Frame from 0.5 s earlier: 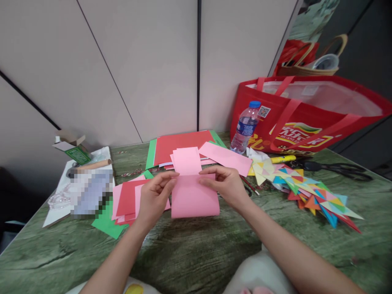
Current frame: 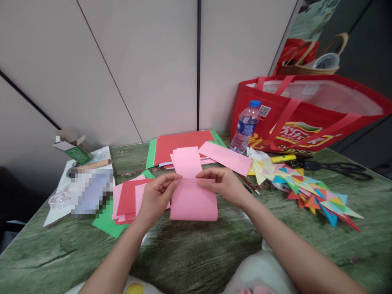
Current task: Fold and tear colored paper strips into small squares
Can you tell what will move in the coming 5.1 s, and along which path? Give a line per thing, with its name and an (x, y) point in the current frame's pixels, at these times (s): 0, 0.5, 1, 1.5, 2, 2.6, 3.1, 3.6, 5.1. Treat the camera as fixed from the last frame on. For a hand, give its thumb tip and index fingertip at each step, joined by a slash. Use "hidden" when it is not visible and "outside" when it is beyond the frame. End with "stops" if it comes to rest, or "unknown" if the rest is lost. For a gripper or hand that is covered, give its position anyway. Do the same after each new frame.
pink paper strip: (194, 199) (194, 191) (191, 182) (191, 183) (190, 183) (187, 182) (190, 179) (189, 179) (194, 173)
left hand: (179, 182)/(181, 180) (183, 182)/(181, 170) (187, 184)/(186, 179) (186, 183)/(184, 178) (186, 182)/(183, 181) (180, 179)/(178, 174) (182, 181)/(181, 180) (176, 177)/(175, 180) (190, 187)/(191, 188)
right hand: (199, 184)/(196, 180) (201, 177)/(200, 181) (205, 171)/(202, 172) (205, 171)/(201, 172) (204, 172)/(201, 171) (202, 174)/(201, 177) (205, 171)/(203, 173) (204, 172)/(203, 173) (207, 168)/(207, 170)

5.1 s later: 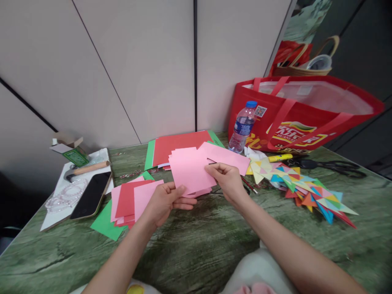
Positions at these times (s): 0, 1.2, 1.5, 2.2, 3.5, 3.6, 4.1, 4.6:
pink paper strip: (192, 173) (195, 206) (200, 204) (209, 175) (145, 192) stops
pink paper strip: (185, 152) (185, 152) (185, 152) (185, 152) (185, 152) (185, 152) (181, 182) (191, 196)
left hand: (189, 187)/(190, 189) (190, 196)/(179, 210) (190, 195)/(177, 208) (172, 183)/(177, 186) (167, 178)/(167, 178) (174, 180)/(174, 185) (170, 171)/(184, 177) (186, 190)/(189, 188)
right hand: (206, 168)/(206, 170) (197, 187)/(196, 190) (214, 167)/(211, 166) (217, 163)/(217, 163) (193, 196)/(190, 190) (193, 193)/(191, 192) (187, 200)/(183, 203) (197, 181)/(196, 184)

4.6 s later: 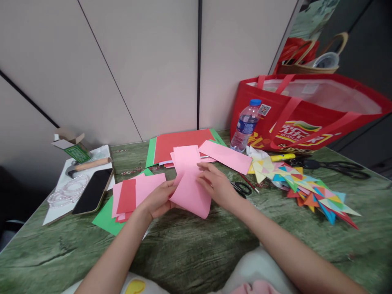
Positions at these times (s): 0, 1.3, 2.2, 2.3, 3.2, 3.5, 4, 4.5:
pink paper strip: (192, 194) (196, 198) (198, 199) (198, 199) (197, 196) (197, 196) (197, 196) (197, 187)
left hand: (187, 188)/(190, 186) (185, 181)/(188, 177) (185, 180)/(190, 181) (185, 180)/(190, 181) (180, 179)/(184, 185) (179, 178)/(182, 185) (180, 179)/(184, 185) (187, 180)/(188, 174)
right hand: (199, 179)/(197, 183) (198, 182)/(193, 176) (199, 182)/(192, 178) (199, 181)/(192, 179) (200, 184)/(197, 176) (200, 182)/(198, 176) (201, 180)/(197, 180) (206, 172)/(204, 176)

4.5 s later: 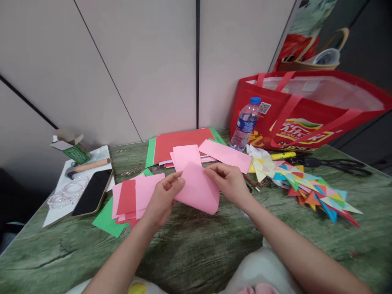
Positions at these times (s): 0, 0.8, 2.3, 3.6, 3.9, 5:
pink paper strip: (197, 188) (197, 178) (197, 178) (198, 176) (198, 175) (197, 207)
left hand: (187, 180)/(188, 174) (190, 183)/(190, 180) (179, 176)/(181, 179) (197, 186)/(199, 199) (201, 189)/(206, 198) (192, 199)/(181, 208)
right hand: (206, 171)/(204, 176) (211, 166)/(208, 169) (210, 166)/(209, 170) (213, 164)/(210, 166) (214, 164)/(212, 164) (193, 193)/(187, 191)

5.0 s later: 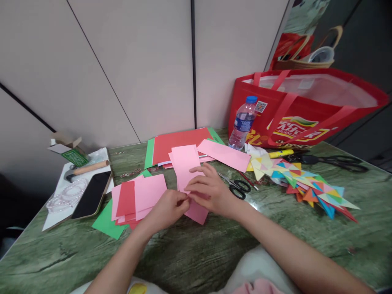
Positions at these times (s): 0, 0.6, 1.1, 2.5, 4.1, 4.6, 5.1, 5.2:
pink paper strip: (196, 207) (195, 202) (199, 202) (143, 197) (134, 197) stops
pink paper strip: (186, 163) (186, 163) (186, 163) (186, 163) (189, 169) (180, 173) (190, 189) (190, 189)
left hand: (191, 199)/(179, 208) (187, 193)/(174, 202) (187, 189)/(180, 201) (133, 183)/(142, 182) (174, 179)/(175, 176) (165, 170)/(174, 172) (185, 183)/(188, 179) (186, 182)/(189, 179)
right hand: (192, 193)/(186, 192) (202, 179)/(201, 181) (205, 171)/(203, 168) (198, 200)/(192, 177) unknown

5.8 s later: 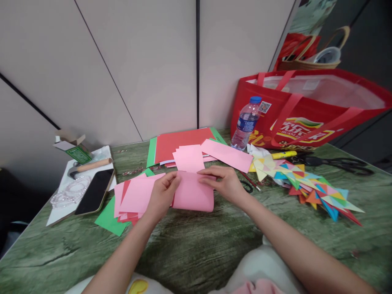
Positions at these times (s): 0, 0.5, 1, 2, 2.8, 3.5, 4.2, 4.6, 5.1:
pink paper strip: (194, 192) (195, 192) (195, 192) (196, 192) (196, 193) (193, 180) stops
left hand: (181, 178)/(185, 173) (181, 177)/(185, 171) (180, 177)/(184, 170) (180, 176)/(183, 169) (182, 179)/(188, 173) (189, 182)/(189, 172) (182, 176)/(184, 175) (180, 175)/(181, 182) (175, 173)/(178, 178)
right hand: (200, 180)/(197, 175) (201, 180)/(199, 173) (201, 179)/(201, 173) (202, 179)/(202, 174) (201, 179)/(200, 179) (207, 169)/(207, 170) stops

